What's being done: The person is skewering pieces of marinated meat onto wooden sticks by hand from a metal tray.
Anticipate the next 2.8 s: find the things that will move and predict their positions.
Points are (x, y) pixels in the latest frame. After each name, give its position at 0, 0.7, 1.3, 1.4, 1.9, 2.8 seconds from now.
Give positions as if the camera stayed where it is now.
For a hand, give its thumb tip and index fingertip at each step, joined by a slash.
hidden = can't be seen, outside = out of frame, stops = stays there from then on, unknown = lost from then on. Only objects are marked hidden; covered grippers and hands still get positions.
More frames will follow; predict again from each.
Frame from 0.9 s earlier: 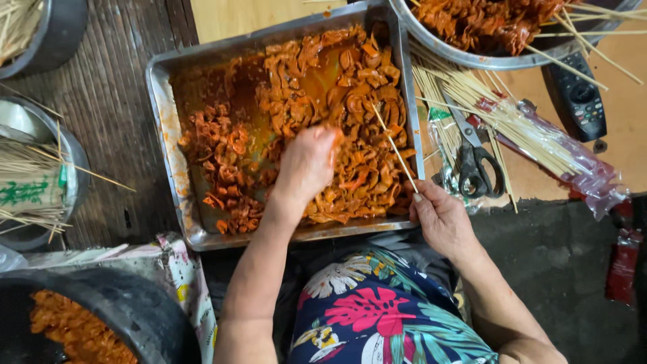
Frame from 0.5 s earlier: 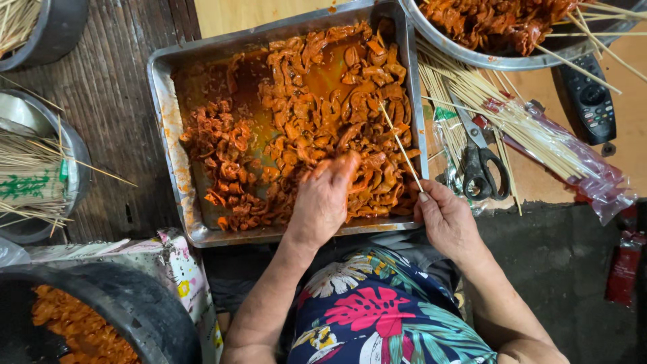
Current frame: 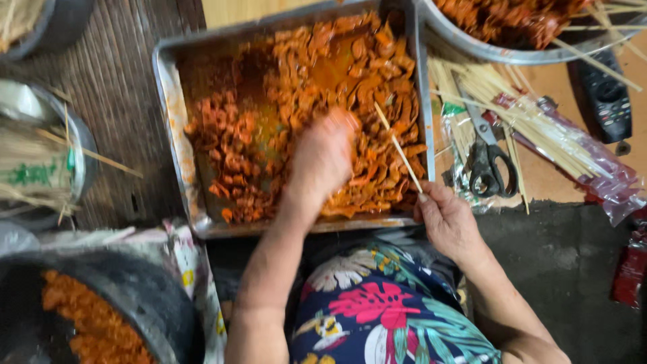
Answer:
wooden skewer: (398, 148) (394, 149) (387, 153) (384, 155) (376, 160) (382, 138)
piece of orange marinated meat: hidden hidden (300, 129) (300, 134) (306, 150) (298, 286)
left hand: (337, 134)/(348, 122) (297, 124)/(303, 112) (298, 135)/(299, 116) (301, 144)/(298, 129) (298, 158)/(298, 138) (283, 311)/(288, 299)
right hand: (422, 198)/(411, 192) (420, 199)/(409, 192) (413, 202)/(403, 194) (412, 203)/(402, 195) (404, 207)/(395, 200) (407, 185)/(401, 176)

